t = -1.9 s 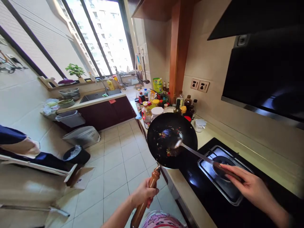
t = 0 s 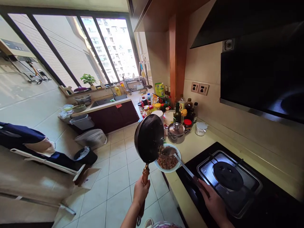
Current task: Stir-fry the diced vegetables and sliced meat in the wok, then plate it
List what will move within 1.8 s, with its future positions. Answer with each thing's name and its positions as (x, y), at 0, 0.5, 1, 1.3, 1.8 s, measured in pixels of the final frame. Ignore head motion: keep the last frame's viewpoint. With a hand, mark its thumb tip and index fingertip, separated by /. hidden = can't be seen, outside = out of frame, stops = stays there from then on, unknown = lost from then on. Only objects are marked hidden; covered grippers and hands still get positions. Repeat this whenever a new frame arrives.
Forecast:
metal spatula with wooden handle: (186, 168) (163, 149) (185, 148) (170, 140) (186, 162)
left hand: (150, 181)/(149, 173) (151, 179)/(150, 173) (147, 181)/(146, 176) (149, 187)/(148, 182) (147, 184)/(147, 178)
right hand: (202, 189)/(198, 180) (176, 163)/(174, 157) (204, 155)/(198, 149) (186, 157)/(183, 150) (203, 179)/(197, 169)

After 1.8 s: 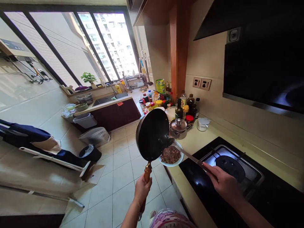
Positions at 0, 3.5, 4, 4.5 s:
black wok with wooden handle: (152, 135) hidden hidden (104, 97)
metal spatula with wooden handle: (189, 156) hidden (111, 92) (110, 92)

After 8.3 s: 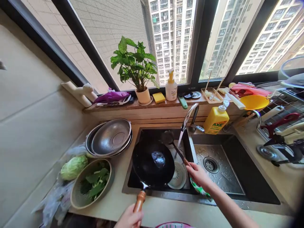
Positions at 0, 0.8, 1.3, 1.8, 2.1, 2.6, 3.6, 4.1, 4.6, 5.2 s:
black wok with wooden handle: (153, 163) (168, 166) (169, 165) (165, 165) (166, 165) (164, 165) stops
metal spatula with wooden handle: (179, 151) (179, 169) (195, 192) (176, 184) (200, 175) (185, 162) (196, 179) (165, 173) (178, 165) (192, 155)
left hand: (150, 207)/(144, 211) (170, 217)/(166, 216) (170, 219)/(167, 215) (171, 218)/(168, 215) (170, 218)/(167, 217) (170, 216)/(166, 216) (168, 221)/(165, 217) unknown
right hand: (185, 166)/(184, 168) (198, 193)/(187, 178) (223, 212)/(207, 200) (195, 203)/(185, 191) (231, 196)/(211, 184) (202, 175)/(194, 168) (223, 196)/(206, 187) (181, 191)/(177, 184) unknown

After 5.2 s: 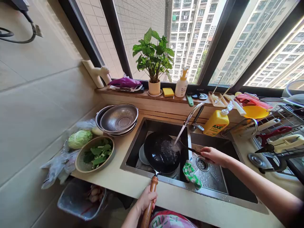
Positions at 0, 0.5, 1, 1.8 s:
black wok with wooden handle: (161, 153) (158, 152) (160, 152) (145, 144)
metal spatula with wooden handle: (189, 149) (165, 151) (187, 152) hidden
left hand: (159, 193)/(156, 193) (159, 193)/(157, 194) (158, 191)/(154, 193) (115, 188)/(118, 186)
right hand: (198, 154)/(197, 154) (172, 157)/(171, 158) (210, 159)/(199, 156) unknown

